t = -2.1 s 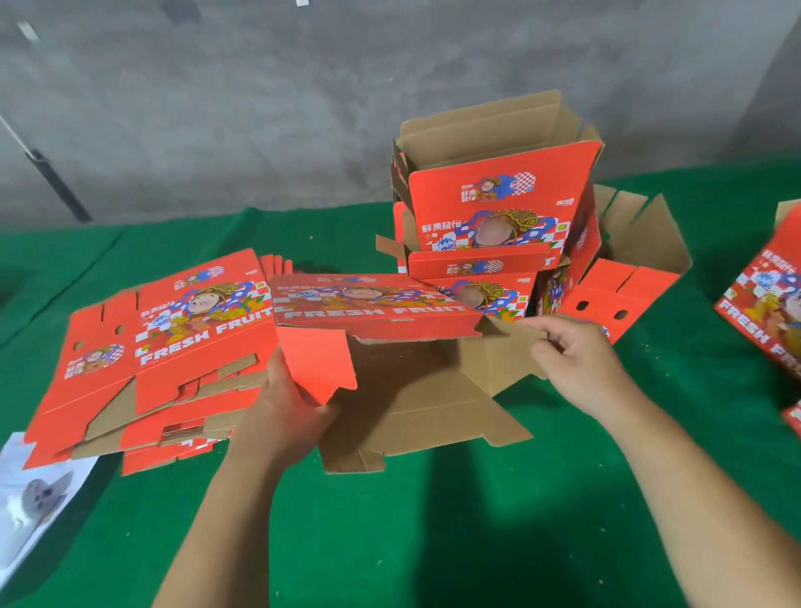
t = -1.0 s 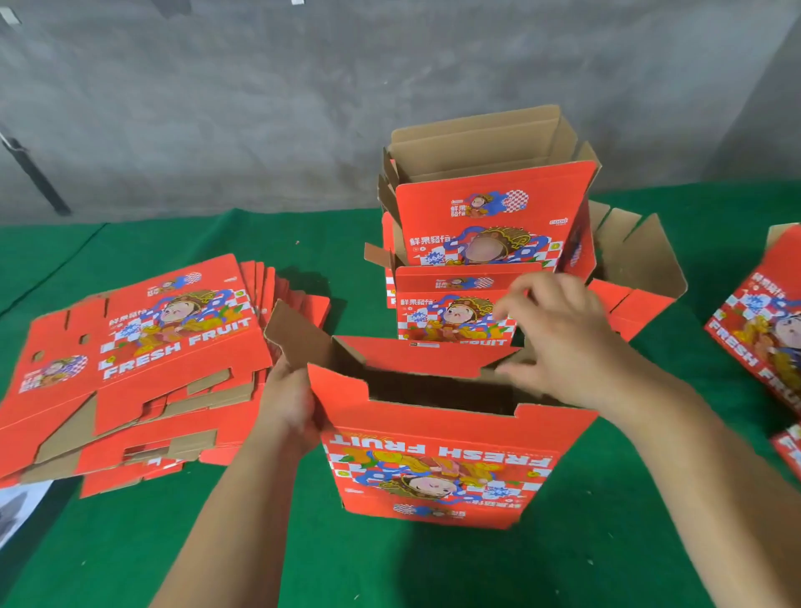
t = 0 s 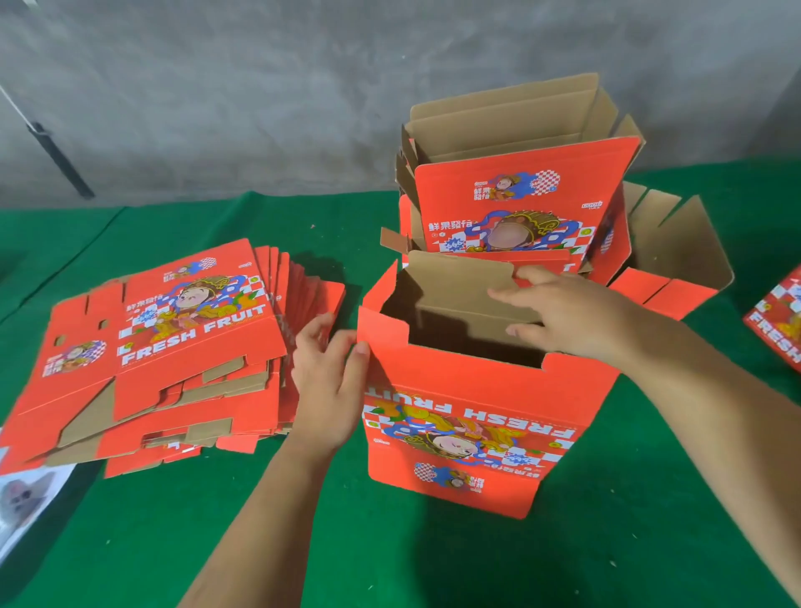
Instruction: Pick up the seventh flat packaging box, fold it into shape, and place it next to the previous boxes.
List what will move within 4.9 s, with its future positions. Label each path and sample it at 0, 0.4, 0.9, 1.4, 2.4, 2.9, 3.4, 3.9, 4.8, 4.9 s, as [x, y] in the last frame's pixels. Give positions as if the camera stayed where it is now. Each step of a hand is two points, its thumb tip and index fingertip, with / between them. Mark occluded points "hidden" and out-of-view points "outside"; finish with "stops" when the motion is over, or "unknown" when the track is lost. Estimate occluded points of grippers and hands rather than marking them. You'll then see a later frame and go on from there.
red fresh fruit cardboard box: [469, 389] [468, 382] [460, 390] [442, 381] [460, 366] [457, 374] [452, 386] [464, 361] [590, 442] [626, 437]
left hand: [361, 346]/[368, 351] [378, 334]/[364, 309] [351, 367]/[356, 332] [344, 382]/[348, 340] [412, 345]/[401, 282] [402, 322]/[401, 322] [427, 356]/[394, 324] [356, 404]/[353, 362] [509, 451]/[530, 442] [550, 425]/[575, 413]
right hand: [503, 327]/[484, 287] [519, 311]/[505, 267] [550, 366]/[570, 324] [477, 359]/[496, 289] [512, 392]/[523, 337] [523, 370]/[516, 364] [475, 362]/[509, 314] [565, 424]/[561, 385] [708, 490]/[744, 470] [756, 465]/outside

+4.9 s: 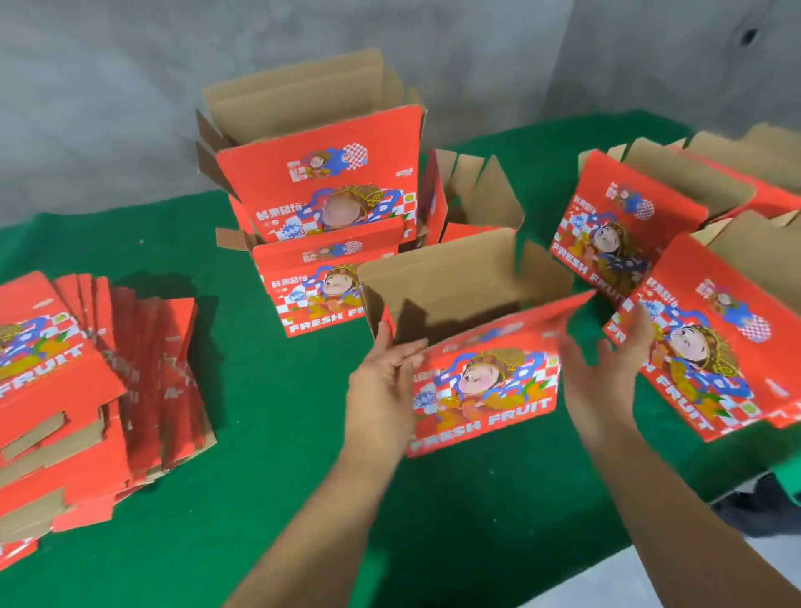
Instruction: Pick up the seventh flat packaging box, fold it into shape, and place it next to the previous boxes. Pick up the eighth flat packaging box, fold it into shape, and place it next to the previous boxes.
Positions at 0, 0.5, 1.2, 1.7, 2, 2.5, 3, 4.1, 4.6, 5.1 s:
red fresh fruit cardboard box: [473, 351] [580, 239] stops
red fresh fruit cardboard box: [38, 364] [38, 364] [38, 364] outside outside [26, 382] [141, 373] [338, 385] [327, 368] [315, 352]
left hand: [411, 361]/[428, 343] [556, 334]/[548, 313] [320, 359]/[326, 348] [88, 431]/[76, 398] [91, 452]/[83, 414] [103, 439]/[68, 385] [221, 381]/[230, 390] [97, 434]/[217, 422] unknown
right hand: [555, 341]/[615, 308] [597, 318]/[597, 320] [334, 361]/[325, 348] [100, 399]/[101, 391] [114, 365]/[120, 366] [236, 340]/[233, 330] [242, 346]/[283, 256] [419, 367]/[390, 368] unknown

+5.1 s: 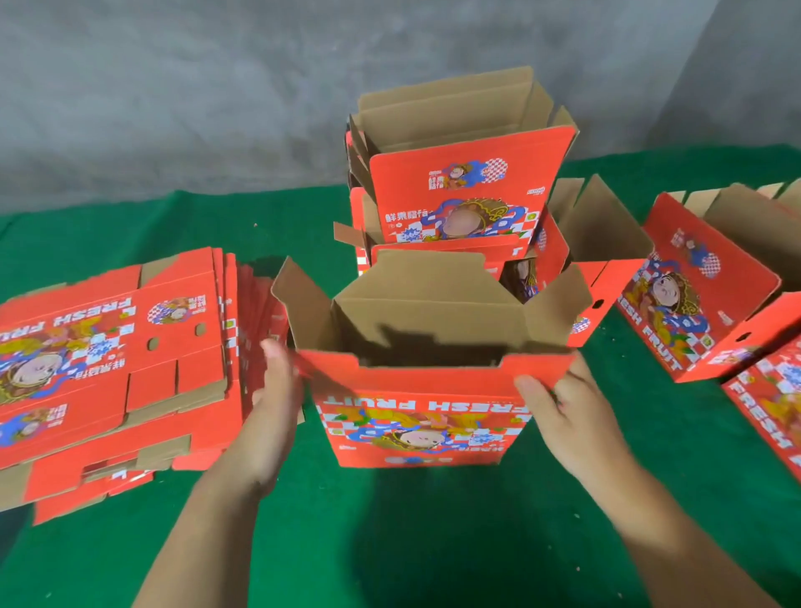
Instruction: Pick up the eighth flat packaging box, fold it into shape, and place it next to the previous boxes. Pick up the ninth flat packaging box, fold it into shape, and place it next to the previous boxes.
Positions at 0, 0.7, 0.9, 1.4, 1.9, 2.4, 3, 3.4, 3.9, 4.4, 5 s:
red fresh fruit cardboard box: [425, 376] [425, 386] [421, 389] [426, 406] [454, 418] [557, 370] outside [687, 129] [710, 153] stops
red fresh fruit cardboard box: [94, 364] [94, 364] [94, 364] [94, 364] [94, 364] [94, 364] [94, 364] [94, 364] [94, 364] [94, 364] [23, 374]
left hand: [251, 333]/[284, 337] [354, 371]/[365, 343] [368, 342]/[357, 292] [400, 372]/[358, 317] [359, 327]/[366, 335] [471, 392]/[422, 358] [658, 241]/[594, 179] [662, 299]/[656, 263] [573, 283]/[579, 277] [411, 339]/[414, 328] [195, 422]/[187, 386]
right hand: [523, 381]/[512, 376] [517, 385]/[560, 313] [526, 403]/[506, 344] [452, 386]/[474, 320] [553, 308]/[527, 329] [610, 402]/[627, 349] [777, 193]/outside [638, 234]/[656, 195] [570, 292]/[584, 252] [408, 358]/[402, 325] [204, 390]/[218, 386]

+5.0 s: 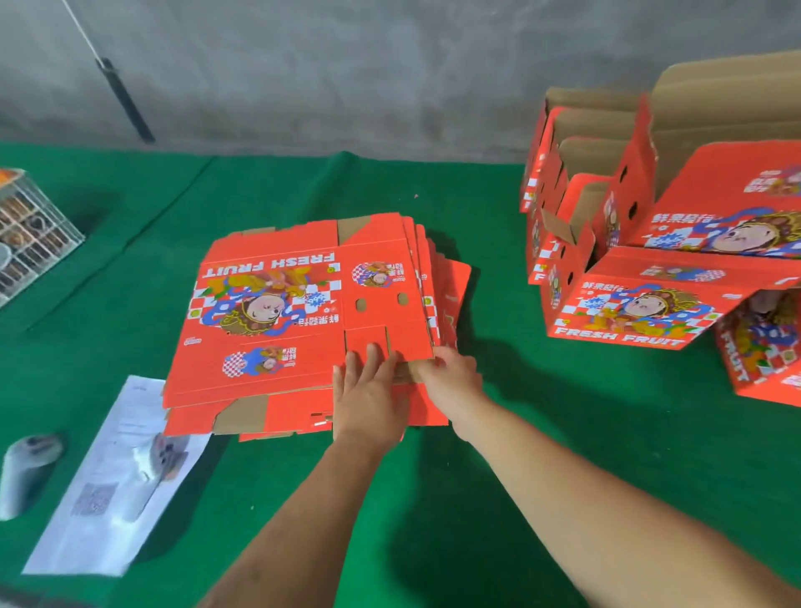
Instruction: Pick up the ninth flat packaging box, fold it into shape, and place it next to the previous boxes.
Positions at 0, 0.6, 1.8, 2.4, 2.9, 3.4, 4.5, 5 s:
red fresh fruit cardboard box: [300, 311] [414, 338] [634, 478] [798, 489] outside outside outside outside
left hand: [403, 386]/[394, 348] [415, 390]/[412, 351] [433, 437]/[464, 436] unknown
right hand: [418, 358]/[421, 354] [567, 370]/[571, 370] [722, 445]/[691, 430] unknown

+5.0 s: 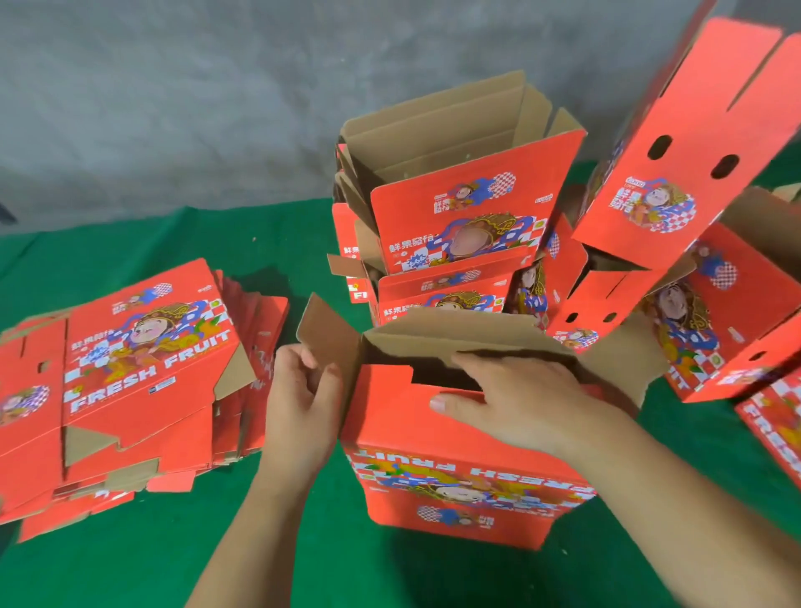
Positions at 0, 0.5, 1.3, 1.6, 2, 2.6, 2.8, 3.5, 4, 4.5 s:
red fresh fruit cardboard box: [463, 432] [453, 403] [474, 406] [468, 409] [511, 439] [490, 426] [500, 456] [526, 414] [634, 431] outside
left hand: [336, 368]/[317, 369] [409, 399]/[399, 358] [423, 353]/[409, 347] [436, 385]/[384, 313] [386, 367]/[389, 353] [428, 471]/[397, 411] [431, 483]/[398, 408] [489, 408]/[452, 386] [603, 465]/[592, 441] outside
right hand: [432, 400]/[449, 355] [475, 399]/[532, 305] [574, 340]/[563, 335] [500, 388]/[537, 322] [596, 348]/[577, 378] [598, 501]/[623, 414] [563, 523]/[630, 443] [548, 484]/[639, 451] [600, 520]/[774, 488] outside

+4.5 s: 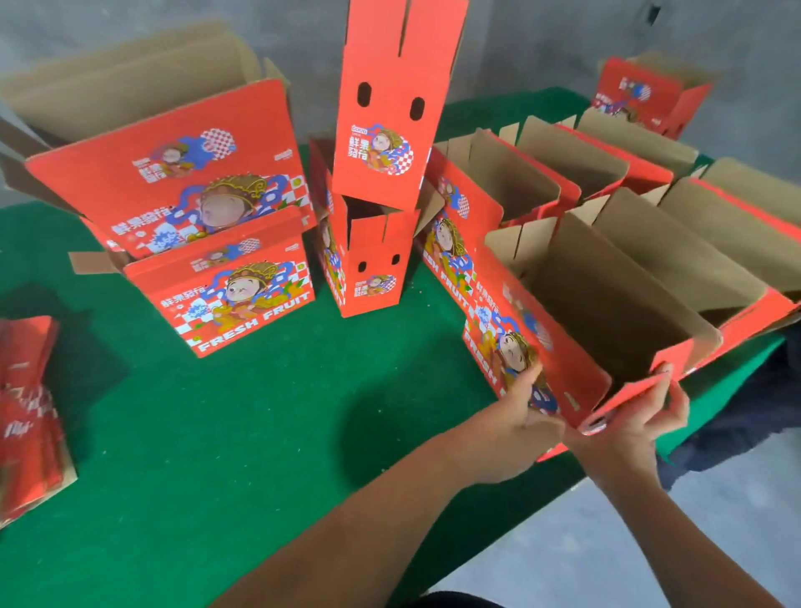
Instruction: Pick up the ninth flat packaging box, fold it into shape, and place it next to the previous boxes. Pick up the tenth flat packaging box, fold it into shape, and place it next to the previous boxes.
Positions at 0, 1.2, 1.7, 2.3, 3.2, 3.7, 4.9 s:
red fresh fruit cardboard box: [576, 332] hidden hidden hidden [357, 368] stops
left hand: [556, 428]/[540, 385] [17, 441]/[20, 425] outside outside outside outside outside
right hand: [545, 417]/[656, 371] [37, 467]/[75, 415] outside [148, 353]/[119, 322] [230, 415]/[231, 421] [235, 351]/[216, 380] [149, 385]/[203, 397]

